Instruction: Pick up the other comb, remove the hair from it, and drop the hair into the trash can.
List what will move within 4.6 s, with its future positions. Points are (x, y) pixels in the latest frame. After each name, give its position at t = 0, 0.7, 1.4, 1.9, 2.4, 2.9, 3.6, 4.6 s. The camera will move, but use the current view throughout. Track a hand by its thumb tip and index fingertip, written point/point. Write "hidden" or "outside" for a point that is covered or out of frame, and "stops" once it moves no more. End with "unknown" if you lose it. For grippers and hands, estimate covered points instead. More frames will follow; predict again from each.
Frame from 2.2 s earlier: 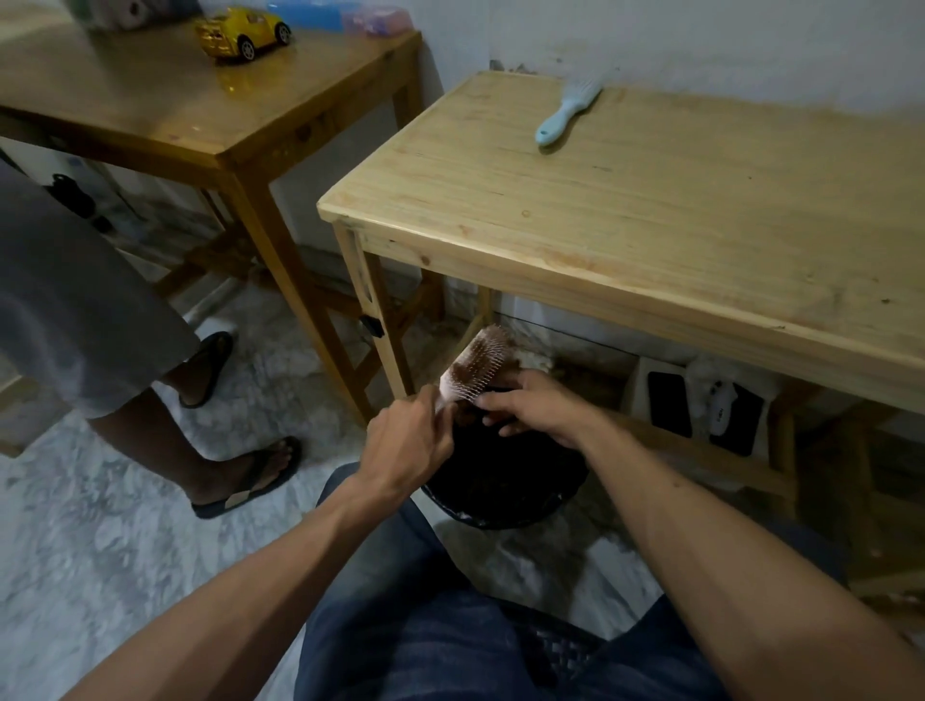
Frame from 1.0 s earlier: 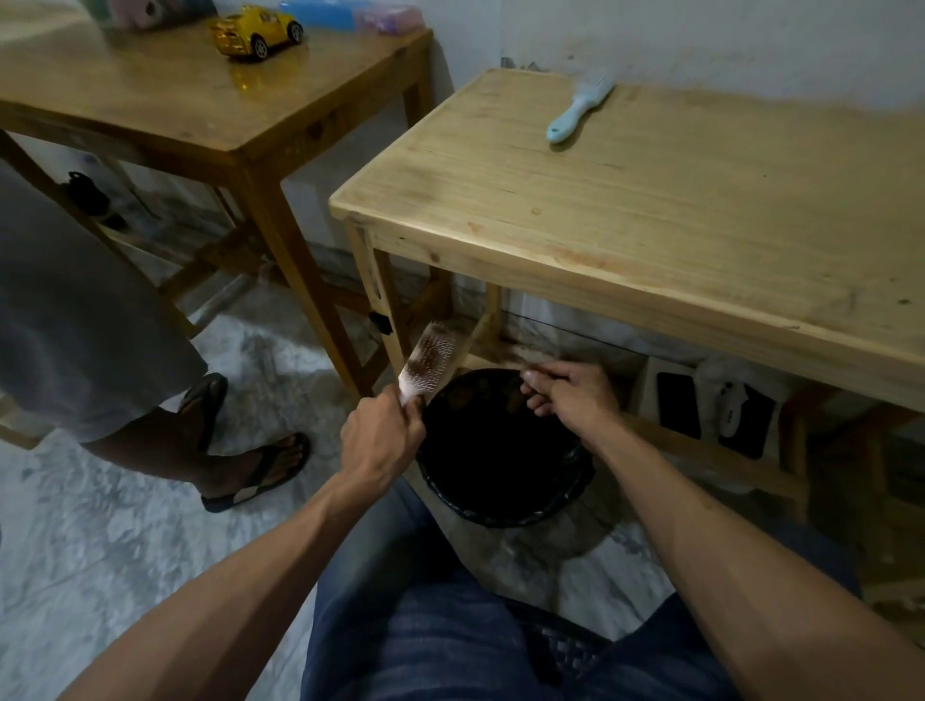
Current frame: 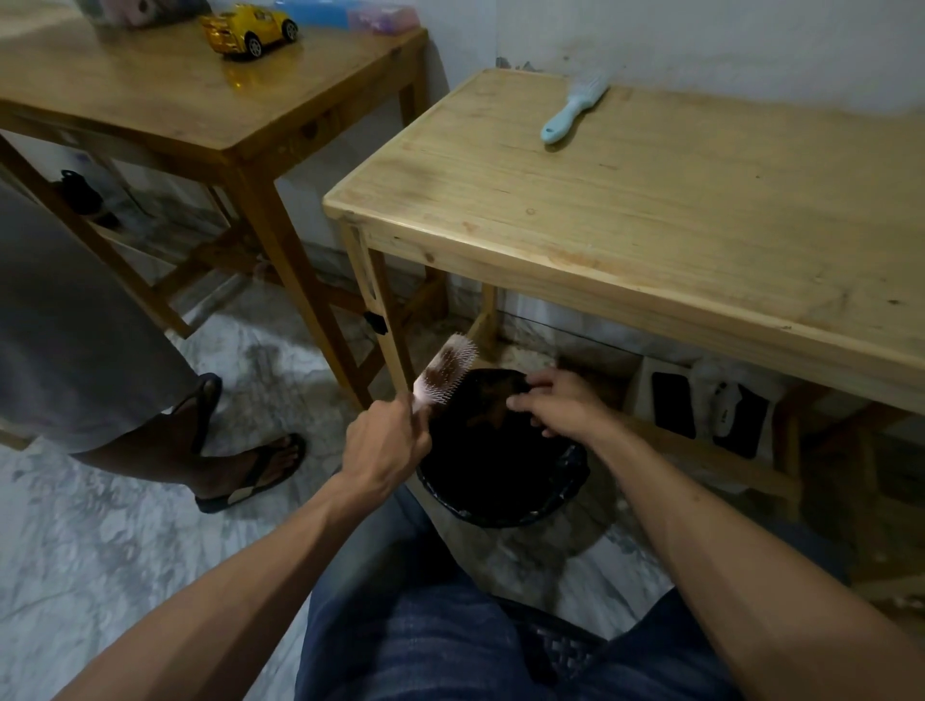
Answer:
pale pink hairbrush: (437, 383) (439, 385) (423, 393) (459, 382) (425, 386) (445, 380) (440, 378) (451, 371)
clump of brown hair: (444, 369) (446, 374) (429, 384) (468, 373) (433, 378) (458, 371) (440, 376) (537, 390)
left hand: (427, 403)/(417, 408) (427, 407)/(417, 402) (413, 413)/(400, 407) (446, 404)/(432, 399) (415, 402)/(403, 390) (434, 395)/(421, 389) (428, 396)/(415, 399) (440, 393)/(428, 378)
right hand: (510, 402)/(517, 384) (517, 388)/(513, 364) (535, 340)/(524, 341) (473, 410)/(482, 364) (519, 360)/(513, 356) (484, 365)/(489, 366) (533, 370)/(534, 373) (530, 358)/(529, 355)

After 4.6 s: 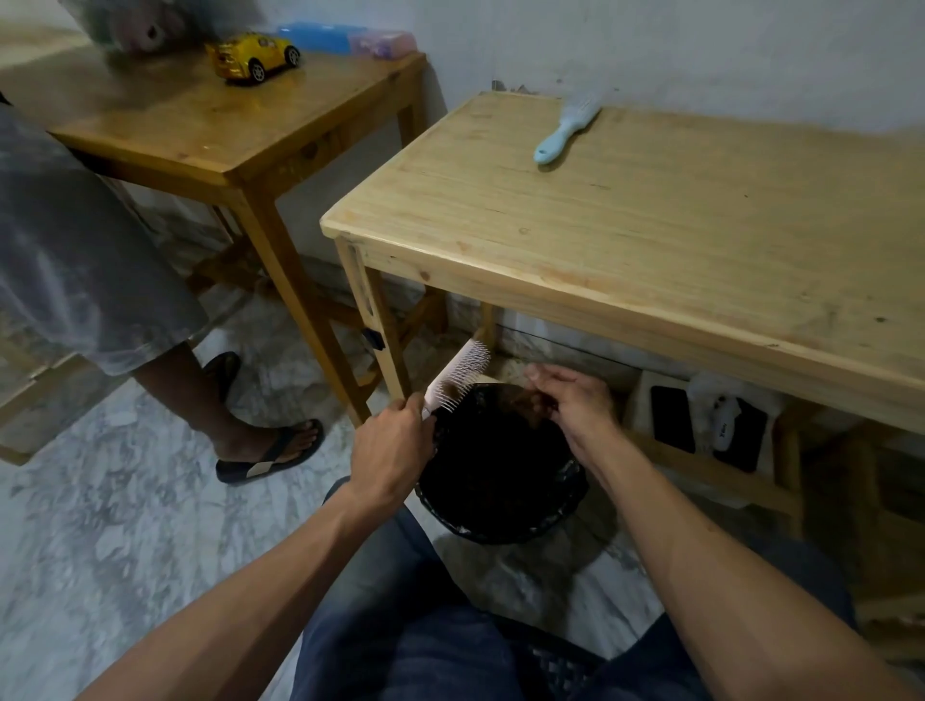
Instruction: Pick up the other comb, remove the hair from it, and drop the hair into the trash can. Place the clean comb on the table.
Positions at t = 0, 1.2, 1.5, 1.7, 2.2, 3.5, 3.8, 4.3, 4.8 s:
pale pink hairbrush: (447, 387) (476, 398) (453, 393) (446, 401) (458, 399) (352, 294) (468, 171) (615, 129) (619, 127)
left hand: (435, 409)/(424, 393) (463, 419)/(453, 412) (441, 415)/(431, 412) (431, 424)/(424, 411) (446, 425)/(436, 408) (331, 373)/(331, 361) (435, 246)/(432, 229) (587, 176)/(569, 188) (594, 149)/(597, 152)
right hand: (524, 374)/(524, 371) (483, 428)/(480, 401) (493, 398)/(485, 401) (519, 376)/(508, 372) (501, 409)/(499, 396) (393, 206)/(401, 199) (514, 83)/(531, 79) (624, 110)/(634, 112) (629, 115)/(633, 130)

